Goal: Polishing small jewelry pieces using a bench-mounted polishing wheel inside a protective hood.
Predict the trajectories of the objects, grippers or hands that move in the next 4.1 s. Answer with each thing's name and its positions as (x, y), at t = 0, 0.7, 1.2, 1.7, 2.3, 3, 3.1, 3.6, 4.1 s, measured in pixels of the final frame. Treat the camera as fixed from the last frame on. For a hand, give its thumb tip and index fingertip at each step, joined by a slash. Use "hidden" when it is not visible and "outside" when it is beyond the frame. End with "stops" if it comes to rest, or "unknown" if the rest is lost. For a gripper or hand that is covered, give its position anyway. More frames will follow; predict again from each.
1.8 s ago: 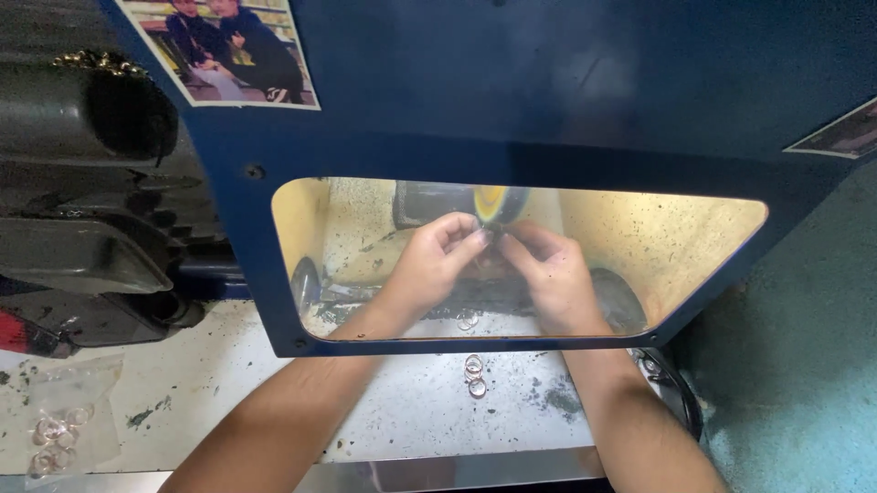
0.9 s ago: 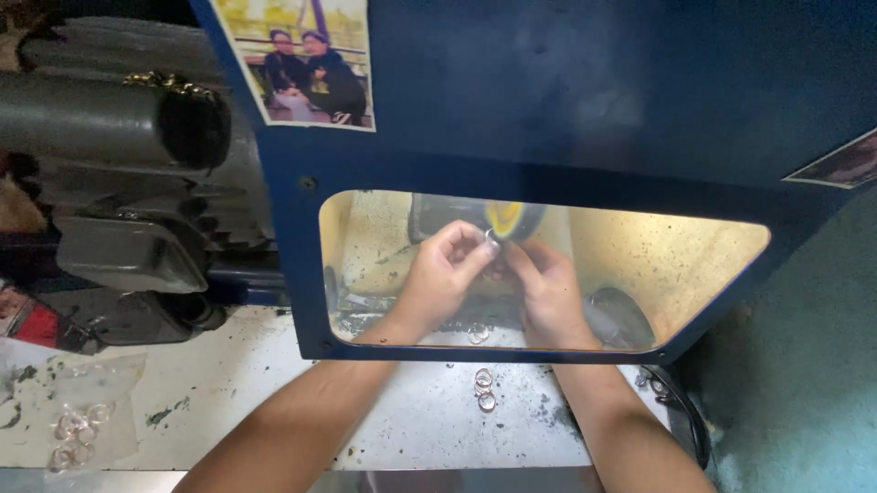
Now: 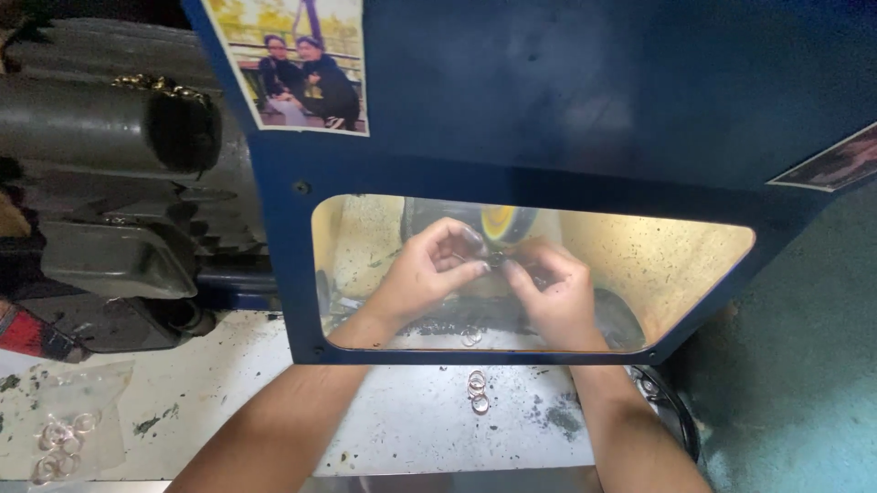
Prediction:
small silver ring: (493, 257) (488, 241) (484, 237) (497, 257) (483, 236) (490, 254) (491, 258) (494, 248) (490, 258)
left hand: (486, 267)/(482, 242) (490, 249)/(466, 232) (487, 250)/(464, 238) (494, 260)/(494, 253) (482, 240)/(489, 240) (489, 260)/(492, 261) (487, 263)/(488, 262) (494, 250)/(495, 256) (486, 262)/(487, 265)
right hand: (500, 262)/(504, 256) (498, 245)/(530, 239) (499, 243)/(525, 250) (510, 258)/(536, 253) (487, 243)/(486, 241) (488, 263)/(491, 256) (488, 265)/(492, 253) (507, 248)/(490, 254) (493, 261)/(493, 256)

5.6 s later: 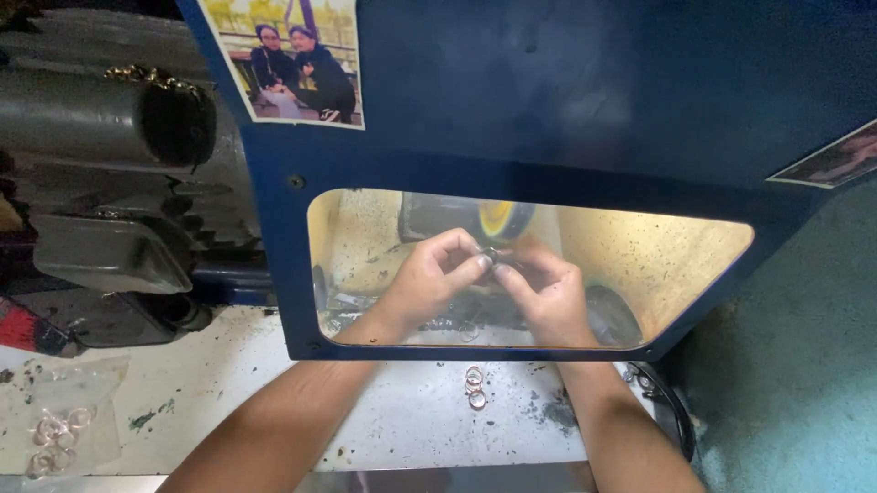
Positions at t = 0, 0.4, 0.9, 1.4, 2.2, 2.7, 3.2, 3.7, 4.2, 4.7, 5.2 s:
small silver ring: (491, 256) (492, 257) (481, 235) (483, 240) (493, 263) (481, 233) (479, 253) (479, 258) (469, 245) (461, 237) (454, 231)
green polishing compound bar: hidden hidden hidden hidden hidden hidden (491, 249) (491, 249) (491, 249) (485, 252) (484, 270)
left hand: (495, 261)/(489, 266) (492, 263)/(484, 258) (482, 238)/(483, 248) (484, 240)/(483, 249) (494, 269)/(486, 274) (479, 232)/(480, 246) (476, 263)/(471, 268) (479, 266)/(480, 273) (468, 245)/(470, 249) (459, 234)/(466, 244) (449, 226)/(457, 237)
right hand: (489, 263)/(491, 252) (496, 259)/(498, 250) (484, 239)/(478, 237) (489, 241)/(487, 243) (499, 263)/(498, 255) (483, 235)/(480, 237) (489, 266)/(492, 245) (485, 272)/(489, 247) (482, 263)/(494, 235) (489, 268)/(489, 244) (473, 284)/(468, 240)

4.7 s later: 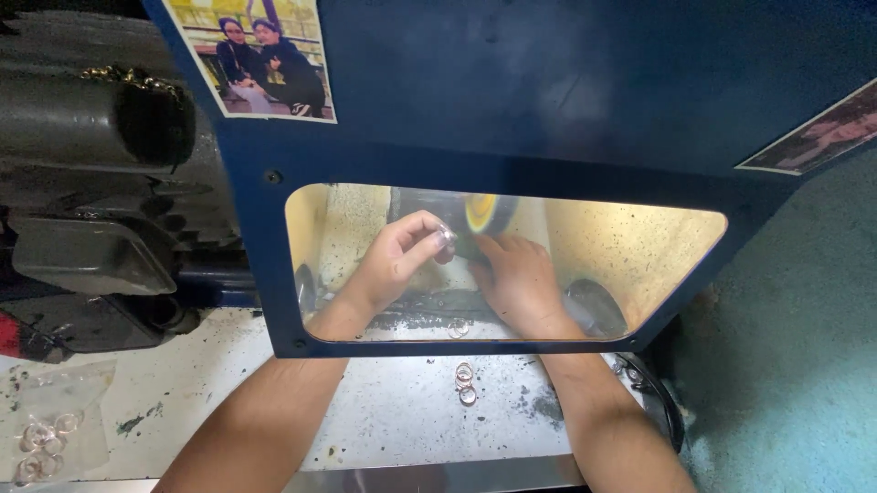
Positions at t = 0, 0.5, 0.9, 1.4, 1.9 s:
right hand: (478, 265)/(477, 241) (461, 281)/(457, 237) (477, 251)/(471, 232) (481, 240)/(458, 245) (478, 246)/(456, 247)

